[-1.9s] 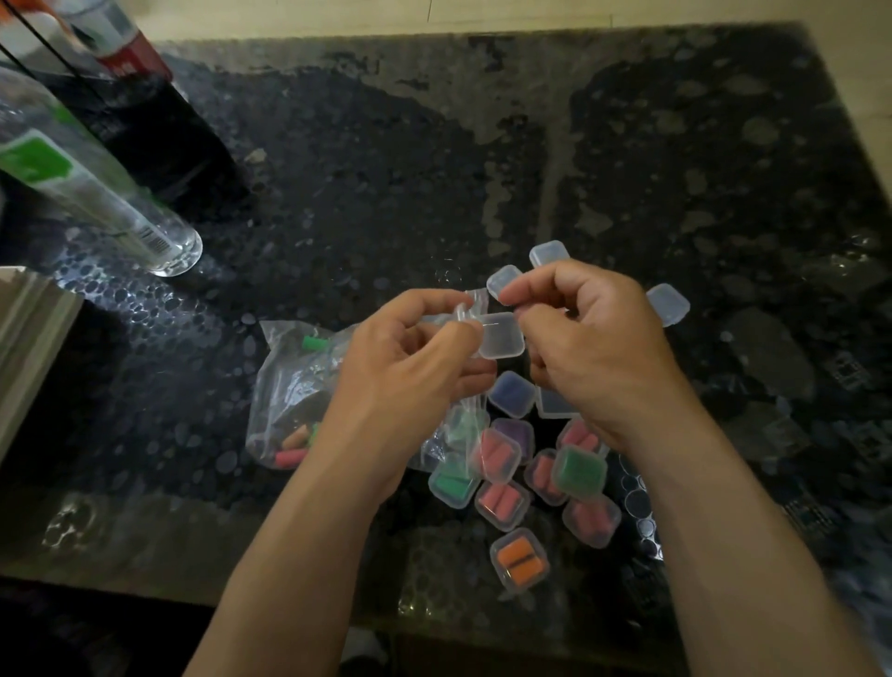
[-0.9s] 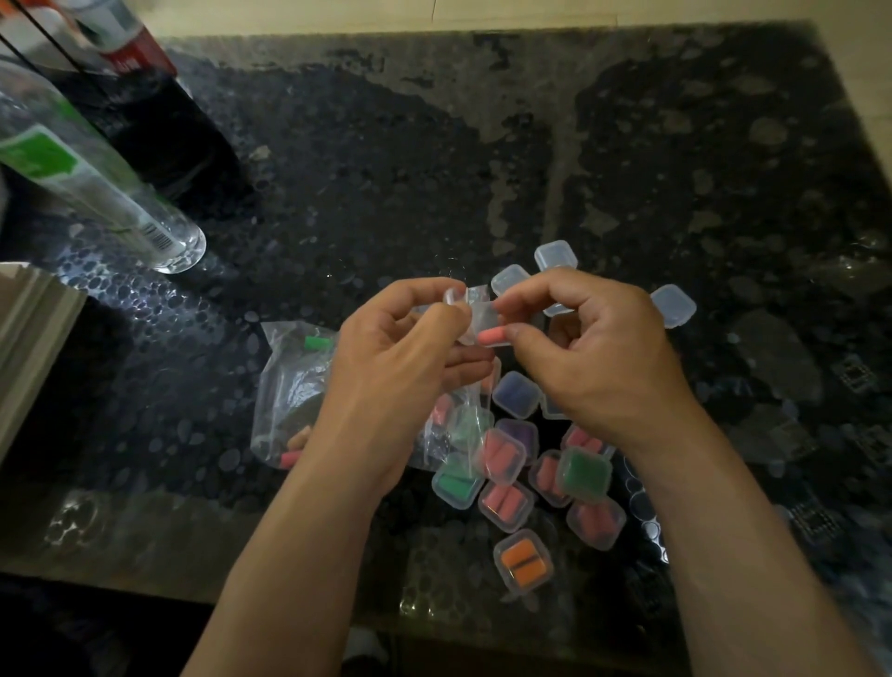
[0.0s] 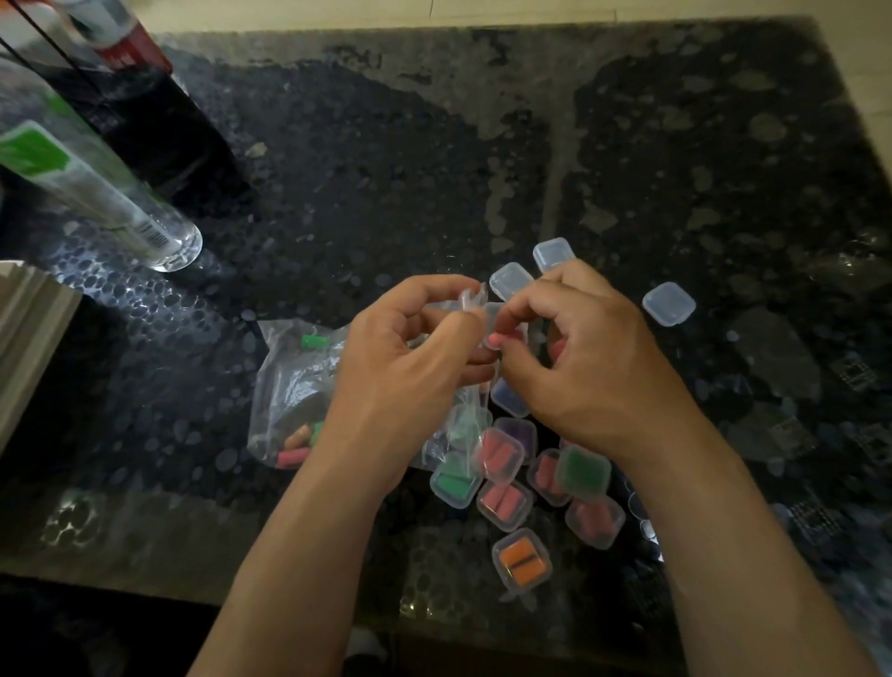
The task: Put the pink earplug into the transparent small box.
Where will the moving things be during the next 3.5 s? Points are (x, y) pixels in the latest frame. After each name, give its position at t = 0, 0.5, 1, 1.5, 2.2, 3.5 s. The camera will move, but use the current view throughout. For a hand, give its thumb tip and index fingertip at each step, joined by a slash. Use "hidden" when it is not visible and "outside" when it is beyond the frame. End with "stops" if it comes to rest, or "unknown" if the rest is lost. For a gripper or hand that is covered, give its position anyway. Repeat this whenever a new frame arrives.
small transparent box: (491, 324) (505, 327) (511, 327) (509, 326) (509, 325) (544, 300)
pink earplug: (499, 341) (507, 337) (513, 336) (511, 337) (510, 336) (536, 307)
pink earplug: (556, 348) (539, 290) (518, 310) (513, 304) (518, 309) (545, 295)
left hand: (472, 316)/(487, 294) (471, 314)/(487, 296) (483, 312)/(494, 294) (483, 314)/(498, 294) (496, 314)/(501, 293) (474, 318)/(467, 270)
right hand: (492, 338)/(494, 334) (537, 291)/(527, 265) (522, 297)/(529, 292) (522, 302)/(495, 275) (528, 305)/(501, 267) (533, 286)/(551, 284)

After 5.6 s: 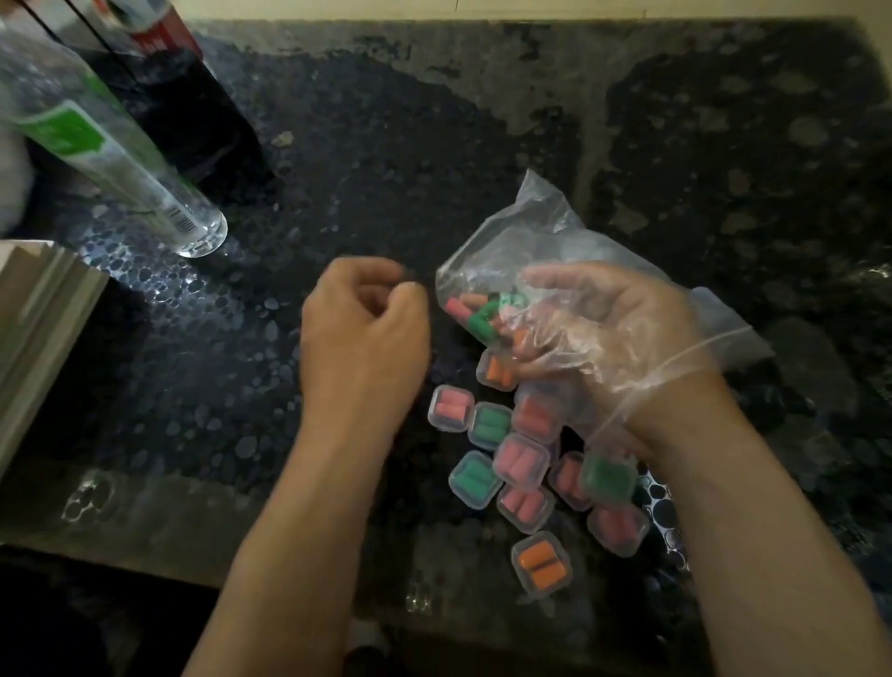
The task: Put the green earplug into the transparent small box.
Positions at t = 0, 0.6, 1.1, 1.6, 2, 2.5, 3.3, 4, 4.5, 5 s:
small transparent box: (588, 299) (588, 299) (588, 299) (588, 299) (588, 299) (588, 299) (588, 299) (604, 304) (531, 318) (532, 328)
clear plastic bag of earplugs: (571, 300) (577, 313) (583, 320) (549, 309) (448, 298) (336, 304) stops
green earplug: hidden hidden hidden (514, 310) (499, 334) (517, 331) (614, 300) (663, 302) (617, 338) (587, 342)
green earplug: hidden hidden hidden (527, 301) (515, 323) (535, 321) (627, 291) (675, 289) (611, 360) (597, 361)
orange earplug: hidden hidden hidden hidden (426, 323) (388, 327) (330, 334) stops
orange earplug: hidden hidden hidden hidden (437, 349) (398, 352) (339, 356) stops
left hand: (407, 287)/(409, 270) (477, 317)/(485, 308) (491, 325)/(500, 319) (442, 319)/(442, 309) (363, 321)/(359, 312) (494, 298)/(484, 258) (513, 311)/(512, 272) (602, 315)/(598, 284) (532, 342)/(523, 278) (536, 345)/(539, 276)

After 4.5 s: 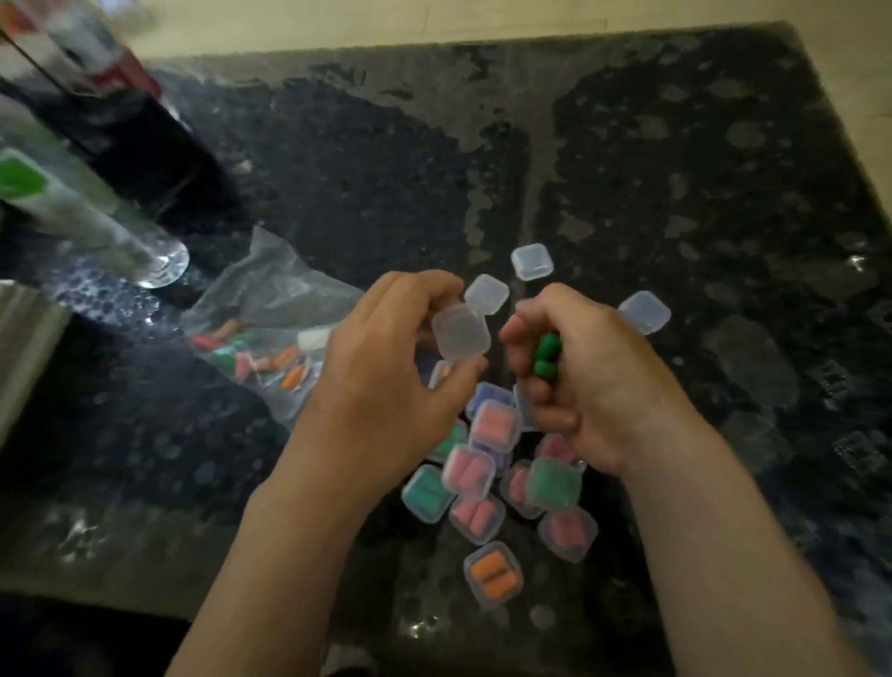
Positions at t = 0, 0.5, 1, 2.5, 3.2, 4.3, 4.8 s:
small transparent box: (461, 332) (461, 342) (486, 329) (454, 324) (446, 354) (456, 342) (452, 341)
green earplug: (549, 346) (519, 353) (530, 347) (529, 328) (547, 304) (479, 326) (468, 337)
green earplug: (545, 368) (528, 370) (531, 364) hidden (520, 331) (533, 339) (528, 337)
left hand: (470, 355)/(454, 293) (473, 358)/(469, 291) (480, 350)/(493, 282) (405, 299)/(424, 282) (430, 329)/(446, 306) (471, 342)/(473, 323) (463, 342)/(464, 325)
right hand: (509, 315)/(503, 342) (484, 322)/(488, 344) (496, 292)/(484, 337) (483, 337)/(456, 327) (512, 298)/(512, 304) (481, 335)/(478, 320) (513, 347)/(468, 331)

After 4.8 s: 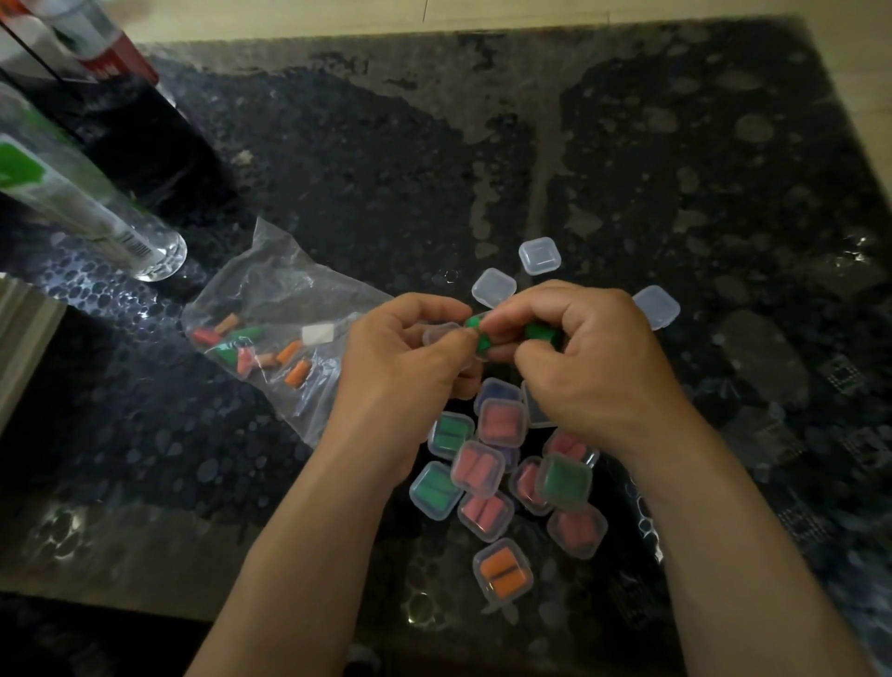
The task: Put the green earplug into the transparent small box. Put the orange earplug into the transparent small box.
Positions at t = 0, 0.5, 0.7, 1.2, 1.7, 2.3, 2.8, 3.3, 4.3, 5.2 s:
small transparent box: (463, 336) (460, 329) (466, 332) (476, 333) (480, 331) (485, 329) (485, 324) (490, 318) (493, 328) (472, 390)
green earplug: (478, 332) (488, 316) (481, 325) (484, 328) (492, 324) (496, 322) (498, 324) (497, 314) (489, 328) (472, 389)
green earplug: (539, 332) (507, 320) (510, 314) (501, 332) (502, 341) (510, 341) (512, 333) (505, 315) (502, 329) hidden
left hand: (472, 337)/(473, 320) (480, 320)/(469, 308) (475, 330)/(472, 309) (474, 328)/(492, 308) (487, 338)/(499, 315) (493, 331)/(494, 308) (493, 319)/(492, 303) (509, 317)/(512, 283) (469, 309)/(470, 287) (321, 359)/(308, 339)
right hand: (525, 343)/(478, 326) (510, 302)/(525, 295) (519, 315)/(512, 303) (504, 315)/(490, 300) (505, 321)/(498, 312) (505, 320)/(508, 305) (512, 316)/(506, 299) (505, 312)/(512, 301) (504, 323)/(501, 303) (438, 340)/(415, 341)

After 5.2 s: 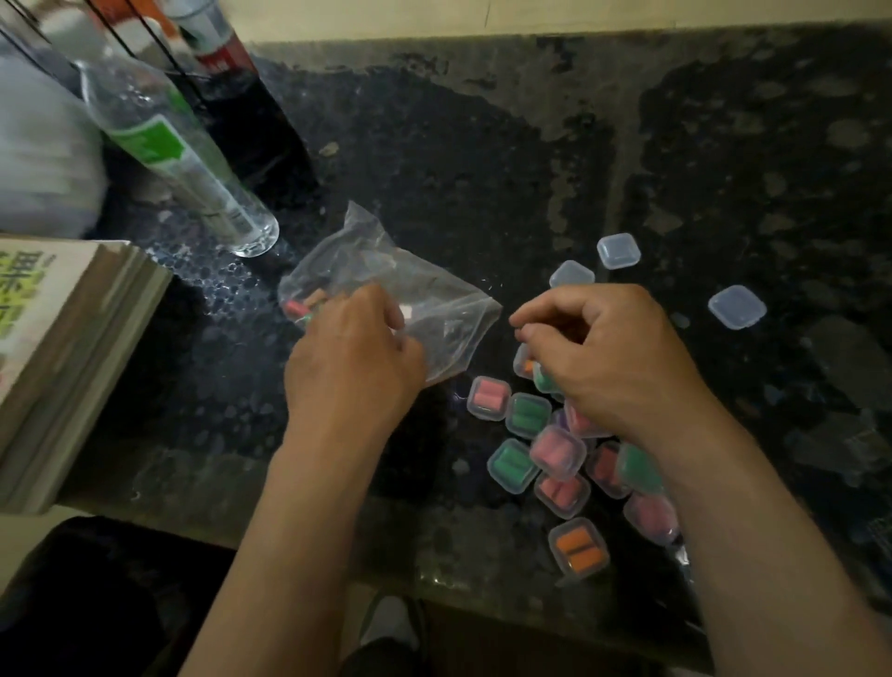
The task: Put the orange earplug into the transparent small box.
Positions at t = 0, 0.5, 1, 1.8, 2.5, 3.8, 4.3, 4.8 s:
clear plastic bag of earplugs: (390, 296) (489, 245) (557, 302) (555, 312) (536, 295) (374, 291) stops
orange earplug: hidden hidden (528, 309) (553, 308) hidden (594, 266) (634, 293) (656, 303)
orange earplug: hidden hidden (512, 325) (541, 325) (569, 326) (646, 271) (646, 290) (667, 288)
left hand: (412, 333)/(400, 314) (553, 301)/(556, 304) (461, 274)/(486, 290) (508, 307)/(512, 286) (481, 304)/(479, 295) (573, 275)/(592, 273) (609, 305)/(644, 289) (539, 304)/(533, 281)
right hand: (528, 321)/(507, 320) (510, 324)/(488, 327) (542, 321)/(527, 299) (528, 304)/(532, 305) (544, 328)/(558, 321) (627, 279)/(625, 250) (619, 303)/(620, 279) (648, 296)/(658, 287)

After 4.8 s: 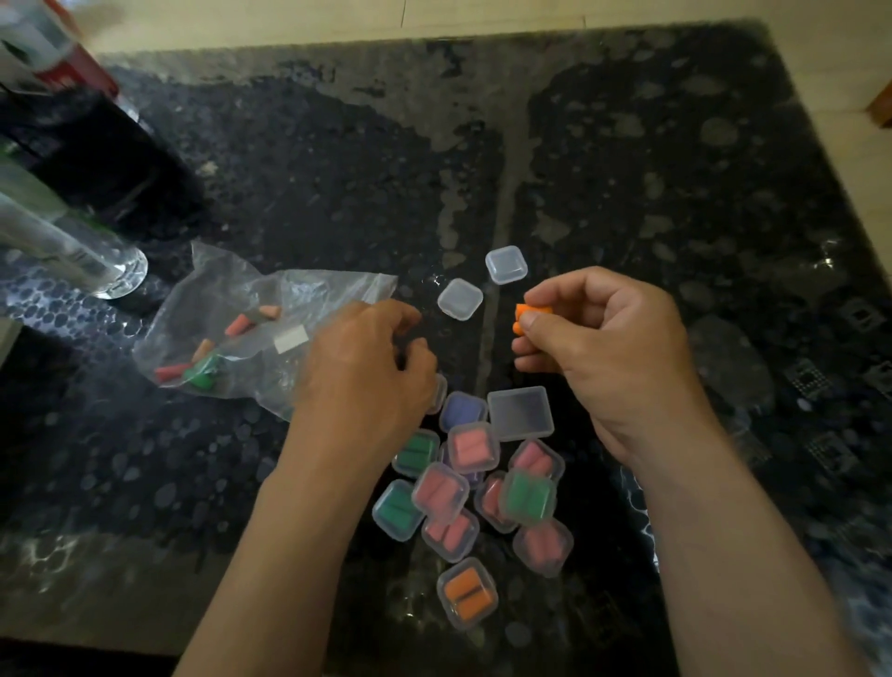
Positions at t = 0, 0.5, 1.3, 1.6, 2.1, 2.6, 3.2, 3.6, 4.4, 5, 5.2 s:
small transparent box: (460, 299) (484, 309) (429, 323) (429, 331) (457, 332) (421, 332) (426, 357) (434, 359) (427, 342) (420, 337) (415, 337)
orange earplug: (520, 328) (528, 334) hidden hidden hidden (471, 327) (465, 348) (454, 373) (442, 367) (443, 359) (436, 363)
orange earplug: (530, 311) (536, 320) hidden hidden hidden (463, 311) (460, 331) (442, 347) (440, 336) (443, 326) (438, 326)
left hand: (419, 331)/(415, 305) (458, 338)/(479, 303) (439, 331)/(438, 291) (439, 343)/(445, 299) (460, 334)/(451, 305) (375, 302)/(392, 306) (407, 312)/(416, 310) (417, 314)/(427, 314) (414, 304)/(435, 306) (415, 308)/(426, 306) (411, 304)/(425, 302)
right hand: (523, 316)/(526, 308) (527, 322)/(531, 316) (451, 327)/(453, 325) (437, 335)/(439, 327) (450, 326)/(457, 324) (468, 310)/(458, 307) (470, 327)/(460, 319) (454, 347)/(445, 339) (440, 339)/(440, 330) (447, 332)/(443, 321) (439, 335)/(437, 322)

